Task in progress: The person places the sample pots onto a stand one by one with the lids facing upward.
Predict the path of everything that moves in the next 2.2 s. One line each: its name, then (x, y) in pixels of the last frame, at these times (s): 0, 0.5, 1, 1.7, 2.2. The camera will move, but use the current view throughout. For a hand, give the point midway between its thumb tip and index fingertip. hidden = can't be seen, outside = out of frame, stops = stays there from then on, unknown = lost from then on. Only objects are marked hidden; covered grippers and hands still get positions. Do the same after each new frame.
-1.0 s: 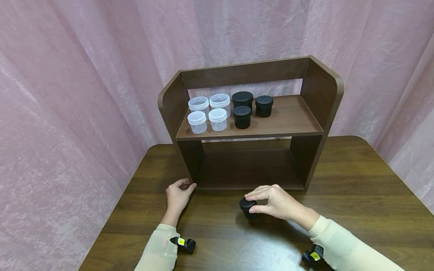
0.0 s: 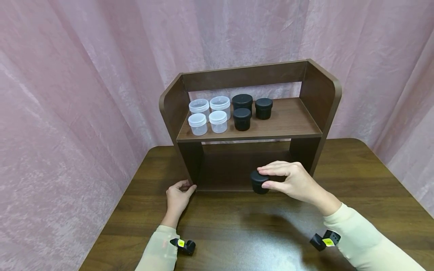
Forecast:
small black sample pot with lid: (260, 181) (266, 163) (269, 142) (269, 123) (267, 122)
right hand: (259, 179) (267, 162) (270, 139) (270, 119) (267, 117)

